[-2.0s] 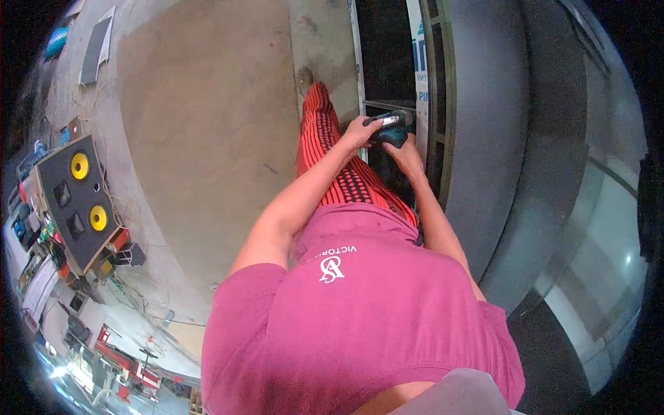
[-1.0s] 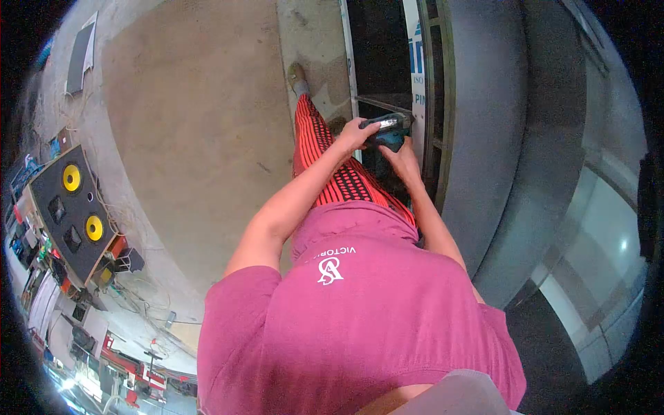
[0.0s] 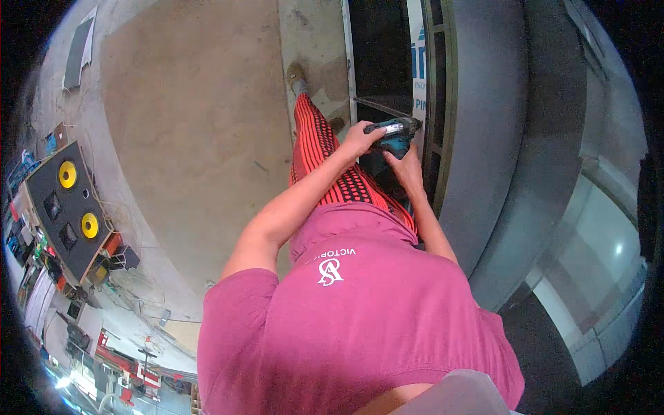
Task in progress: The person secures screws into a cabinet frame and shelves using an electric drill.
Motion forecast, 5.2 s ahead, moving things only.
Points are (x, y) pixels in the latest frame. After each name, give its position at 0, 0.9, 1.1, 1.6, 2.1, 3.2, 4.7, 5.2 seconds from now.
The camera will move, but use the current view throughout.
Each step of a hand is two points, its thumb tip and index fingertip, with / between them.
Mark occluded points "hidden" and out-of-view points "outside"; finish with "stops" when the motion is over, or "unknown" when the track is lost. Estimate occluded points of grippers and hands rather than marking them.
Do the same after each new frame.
teal and black cordless drill: (393, 135) (373, 55) (370, 4) outside outside outside outside outside
left hand: (385, 130)/(374, 126) (363, 52)/(351, 59) outside/(347, 7) outside unknown
right hand: (387, 154)/(408, 144) (368, 69)/(395, 61) (364, 15)/(392, 13) outside outside outside outside outside

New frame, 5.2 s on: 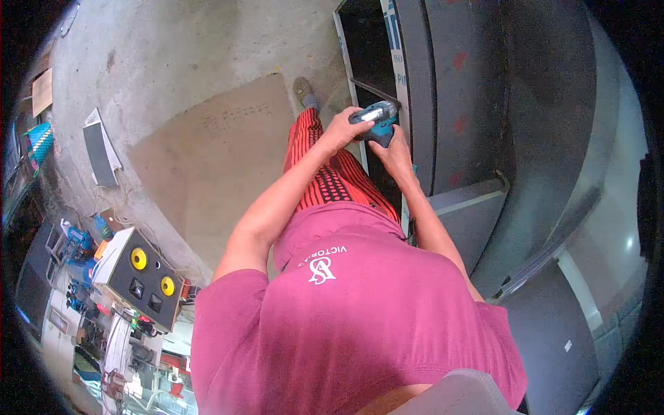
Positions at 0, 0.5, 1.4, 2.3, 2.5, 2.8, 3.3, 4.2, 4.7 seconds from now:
teal and black cordless drill: (378, 120) (384, 123) (453, 134) (441, 28) (437, 16) (437, 12) (497, 79) (514, 141) (511, 131)
left hand: (372, 123)/(364, 113) (386, 134)/(368, 116) (250, 309)/(302, 253) unknown
right hand: (372, 143)/(396, 124) (376, 150)/(395, 133) (445, 139)/(436, 137) (427, 33)/(419, 36) (423, 20)/(416, 25) (421, 16)/(414, 22) (484, 78)/(475, 82) (514, 137)/(505, 133) (507, 127)/(499, 128)

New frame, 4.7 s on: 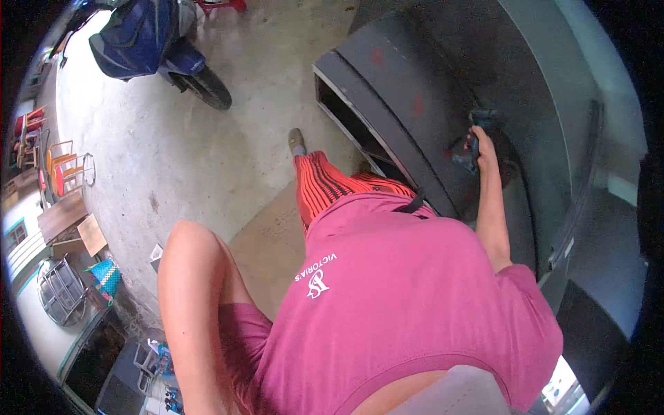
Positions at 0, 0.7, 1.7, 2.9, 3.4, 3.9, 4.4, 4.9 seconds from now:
teal and black cordless drill: (479, 127) (296, 94) (297, 94) (351, 176) (412, 321) (421, 364) (434, 387) (467, 390)
left hand: (102, 365)/(96, 373) (287, 87)/(286, 88) (293, 99)/(291, 92) (360, 190)/(354, 170) (436, 311)/(428, 299) (457, 306)/(454, 304) (461, 353)/(459, 349) (462, 395)/(464, 389)
right hand: (474, 126)/(469, 131) (302, 113)/(317, 88) (300, 112)/(313, 91) (349, 194)/(357, 187) (401, 323)/(403, 322) (422, 364)/(417, 361) (435, 387)/(431, 385) (465, 393)/(465, 390)

